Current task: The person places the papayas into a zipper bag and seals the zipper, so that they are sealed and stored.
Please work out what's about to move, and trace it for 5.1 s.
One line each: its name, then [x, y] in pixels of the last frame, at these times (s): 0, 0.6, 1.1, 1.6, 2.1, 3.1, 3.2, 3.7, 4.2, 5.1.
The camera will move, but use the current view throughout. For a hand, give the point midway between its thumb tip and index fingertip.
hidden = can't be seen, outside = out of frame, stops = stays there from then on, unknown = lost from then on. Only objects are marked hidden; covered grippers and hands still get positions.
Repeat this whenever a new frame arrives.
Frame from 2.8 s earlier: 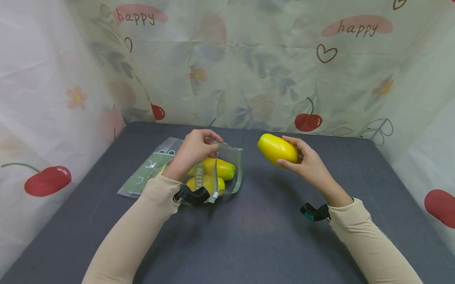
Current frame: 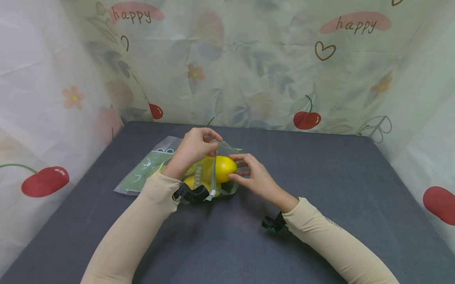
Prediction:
yellow papaya: [216, 168] [212, 167] [208, 167] [207, 168] [205, 168] stops
right hand: [229, 167] [229, 168] [226, 169] [224, 171] [224, 171] [222, 172] [222, 172] [224, 171] [226, 172] [218, 193]

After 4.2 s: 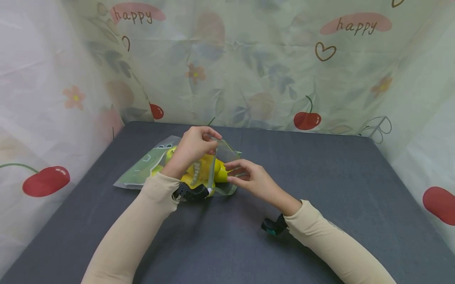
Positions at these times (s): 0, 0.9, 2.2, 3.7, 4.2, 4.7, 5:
left hand: [219, 143] [219, 143] [219, 143] [203, 169] [206, 198] [204, 210] [207, 203]
right hand: [227, 172] [219, 193] [210, 193] stops

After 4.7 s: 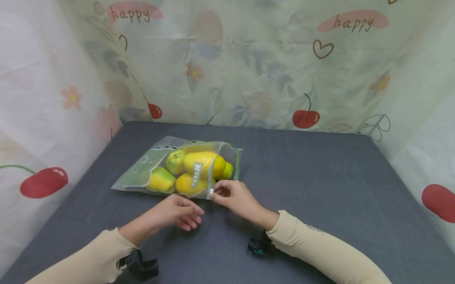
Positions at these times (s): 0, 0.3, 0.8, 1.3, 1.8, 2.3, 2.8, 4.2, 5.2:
yellow papaya: [204, 163] [204, 163] [204, 163] [204, 163] [204, 163] [206, 161] [208, 156] [210, 149] [210, 152]
left hand: [203, 209] [206, 202] [206, 192] [206, 191] [205, 192] [209, 189] [214, 187] [218, 186] [220, 190]
right hand: [212, 193] [211, 193] [211, 193] [211, 193] [211, 194] [214, 185] [218, 178] [225, 161] [234, 148]

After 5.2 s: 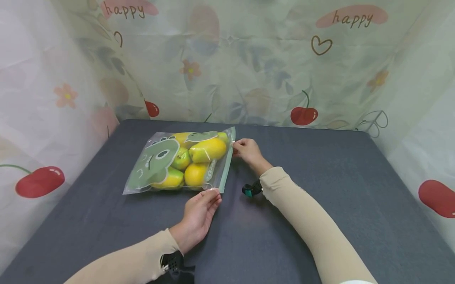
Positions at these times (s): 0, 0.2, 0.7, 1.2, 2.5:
yellow papaya: [208, 150] [208, 150] [214, 155] [216, 156] [217, 156]
clear zipper bag with green cartoon print: [183, 161] [184, 161] [189, 163] [191, 164] [192, 166]
left hand: [219, 188] [220, 189] [225, 195] [227, 198] [199, 154]
right hand: [232, 145] [233, 144] [241, 140] stops

